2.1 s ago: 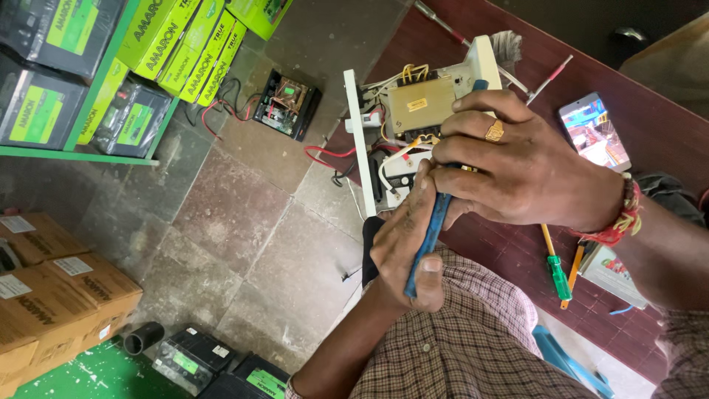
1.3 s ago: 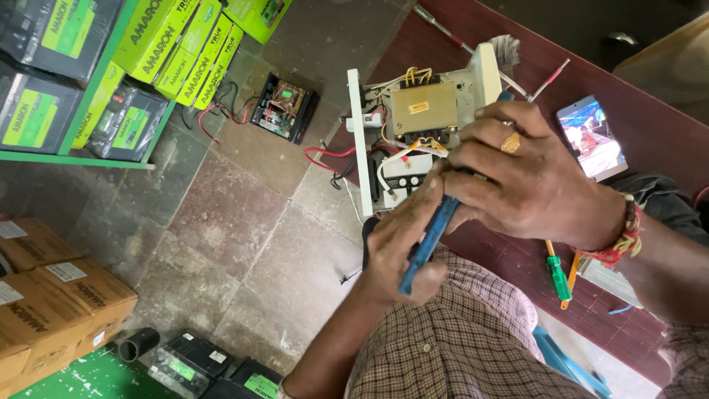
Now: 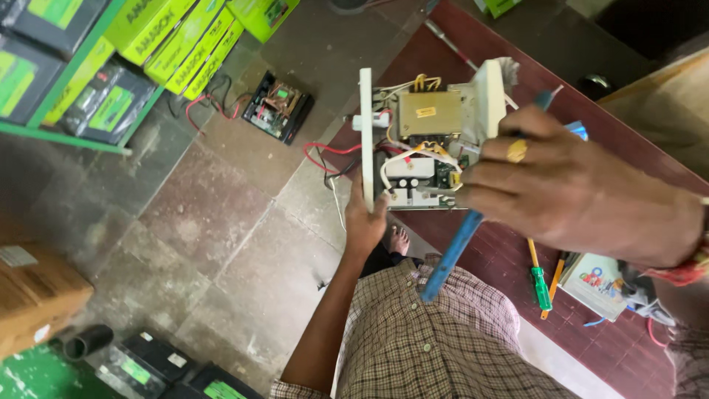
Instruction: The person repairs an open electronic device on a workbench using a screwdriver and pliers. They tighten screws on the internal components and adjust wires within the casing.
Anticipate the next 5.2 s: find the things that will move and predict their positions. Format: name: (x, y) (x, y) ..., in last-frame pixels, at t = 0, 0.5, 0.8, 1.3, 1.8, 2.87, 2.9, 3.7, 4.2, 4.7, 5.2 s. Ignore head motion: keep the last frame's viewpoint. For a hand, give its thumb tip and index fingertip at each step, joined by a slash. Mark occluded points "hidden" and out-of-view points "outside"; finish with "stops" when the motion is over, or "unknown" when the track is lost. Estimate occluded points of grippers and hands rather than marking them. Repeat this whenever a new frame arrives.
blue T-handle socket wrench: (483, 202) (442, 189) (434, 187) (421, 186) (423, 185) (433, 159) (430, 156) (418, 140) (396, 205) (423, 210) (407, 195)
left hand: (384, 196)/(365, 170) (404, 200)/(362, 168) (400, 197)/(361, 168) (401, 196)/(360, 167) (400, 196)/(359, 168) (412, 189)/(381, 168) (413, 189)/(383, 168) (422, 195)/(397, 175) (411, 202)/(372, 173) (416, 199)/(372, 153) (414, 197)/(379, 154)
right hand: (486, 207)/(474, 197) (451, 204)/(424, 190) (449, 199)/(420, 198) (447, 196)/(407, 198) (451, 187)/(400, 164) (432, 181)/(397, 172) (423, 179)/(389, 172) (427, 162)/(392, 160) (402, 208)/(416, 182) (428, 230)/(406, 235) (392, 222)/(395, 219)

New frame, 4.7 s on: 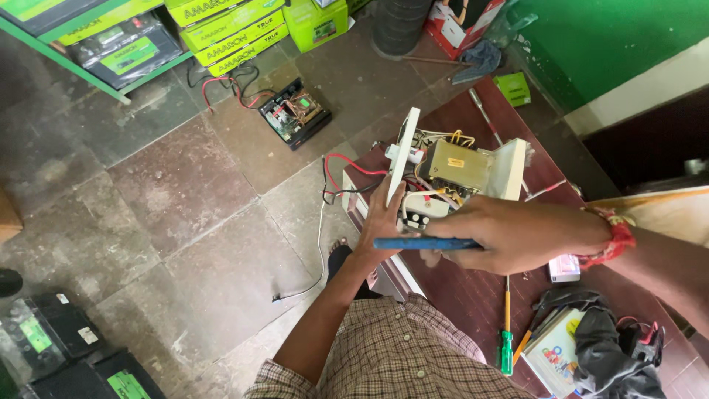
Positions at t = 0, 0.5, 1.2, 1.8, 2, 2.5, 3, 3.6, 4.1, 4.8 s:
blue T-handle socket wrench: (460, 244) (460, 205) (455, 188) (464, 197) (470, 201) (655, 170) (674, 303) (524, 262) (495, 266) (487, 266)
left hand: (420, 238)/(400, 183) (419, 236)/(407, 186) (418, 231)/(404, 187) (414, 238)/(403, 183) (414, 241)/(405, 183) (412, 242)/(403, 185) (413, 238)/(404, 185) (408, 226)/(403, 208) (406, 227)/(403, 209) (404, 228)/(400, 213)
right hand: (459, 262)/(435, 260) (434, 243)/(434, 241) (425, 234)/(410, 231) (427, 217)/(416, 214) (429, 216)/(415, 212) (561, 221)/(550, 197) (664, 335)/(683, 338) (517, 283)/(522, 289) (480, 275)/(473, 276) (475, 287)/(482, 282)

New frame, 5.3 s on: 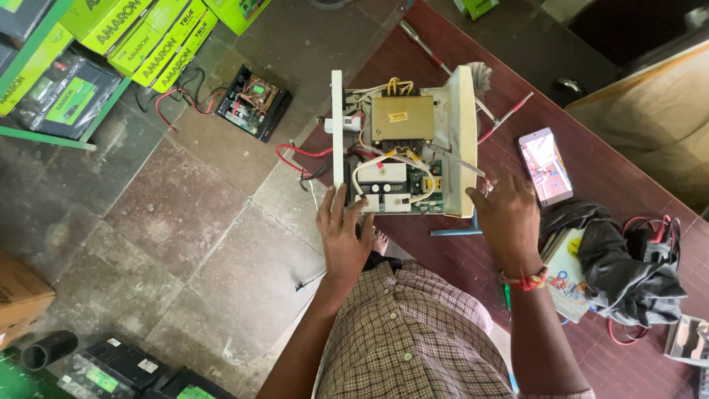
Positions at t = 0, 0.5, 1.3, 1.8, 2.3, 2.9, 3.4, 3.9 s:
left hand: (371, 215)/(363, 201) (396, 203)/(394, 191) (424, 168)/(422, 172) (422, 167)/(416, 171) (428, 158)/(425, 163) (428, 157)/(425, 164) (431, 159)/(428, 166) (425, 165)/(421, 171)
right hand: (475, 191)/(492, 190) (471, 184)/(475, 178) (479, 170)/(471, 172) (478, 179)/(478, 173) (472, 181)/(472, 174) (472, 184)/(471, 181) stops

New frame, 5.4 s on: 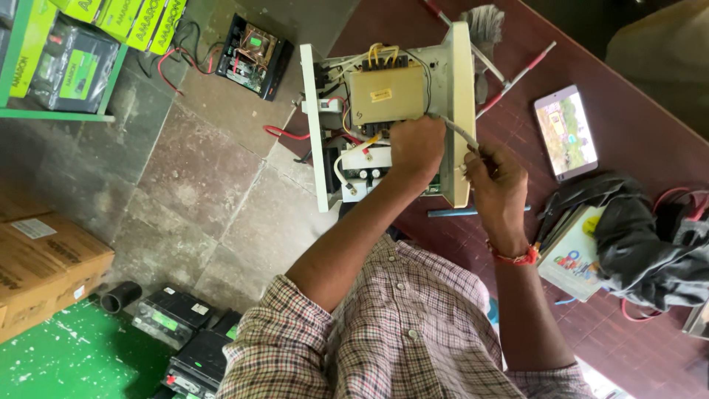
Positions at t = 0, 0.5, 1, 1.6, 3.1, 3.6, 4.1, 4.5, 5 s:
grey-sleeved wire bundle with connectors: (460, 132) (458, 132) (458, 133) (440, 123) (436, 89) (442, 97) (447, 86) (448, 94) (453, 95)
left hand: (434, 130)/(433, 140) (432, 137)/(431, 151) (425, 146)/(423, 149) (443, 127)/(442, 109) (432, 97)/(428, 103) (437, 107)/(436, 103) (442, 101)/(440, 100) (444, 107)/(445, 100) (448, 107)/(447, 105)
right hand: (472, 157)/(471, 150) (475, 151)/(475, 143) (477, 156)/(477, 146) (444, 167)/(444, 159) (465, 169)/(488, 161) (460, 168)/(487, 151) (458, 166)/(478, 160) (448, 158)/(468, 154) (450, 145)/(465, 147)

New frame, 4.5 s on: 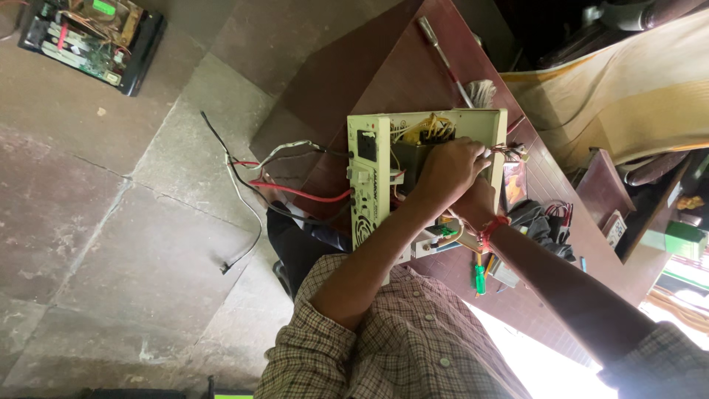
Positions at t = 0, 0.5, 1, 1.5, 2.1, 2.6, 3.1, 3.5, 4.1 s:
grey-sleeved wire bundle with connectors: (491, 151) (491, 151) (488, 141) (486, 143) (498, 175) (475, 171) (477, 180) (473, 199) (470, 201)
left hand: (491, 162)/(482, 153) (488, 160)/(479, 156) (485, 152)/(476, 145) (484, 155)/(475, 147) (449, 199)/(452, 186) (437, 183)/(434, 177) (435, 175)/(435, 170) (370, 263)/(373, 257) (405, 235)/(394, 224)
right hand: (442, 187)/(451, 183) (443, 176)/(449, 176) (437, 181)/(447, 180) (433, 171)/(436, 164) (507, 181)/(511, 175) (505, 174)/(503, 171) (499, 186)/(499, 183) (486, 225)/(476, 218) (481, 228)/(469, 222)

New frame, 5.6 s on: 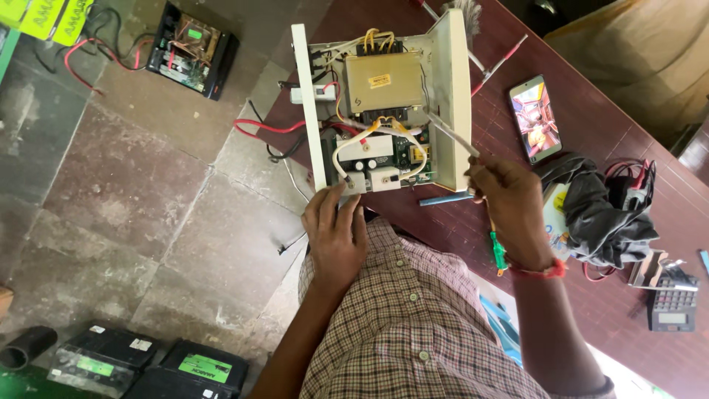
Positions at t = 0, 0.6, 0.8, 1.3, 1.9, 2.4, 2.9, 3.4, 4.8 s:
grey-sleeved wire bundle with connectors: (454, 135) (433, 161) (458, 145) (454, 147) (440, 158) (437, 155) (436, 160) (432, 175) (432, 170)
left hand: (358, 210)/(356, 197) (389, 159)/(392, 146) (406, 121)/(412, 108) (412, 97)/(413, 102) (413, 84)/(424, 91) (400, 55)/(406, 60) (408, 65)/(416, 56) (422, 47)/(428, 34) (412, 211)/(405, 212)
right hand: (475, 171)/(468, 165) (430, 180)/(434, 175) (481, 166)/(481, 159) (480, 171)/(476, 166) (456, 186)/(458, 176) (451, 183)/(455, 171) (448, 187)/(453, 180) (436, 201)/(442, 201) (432, 210)/(432, 193)

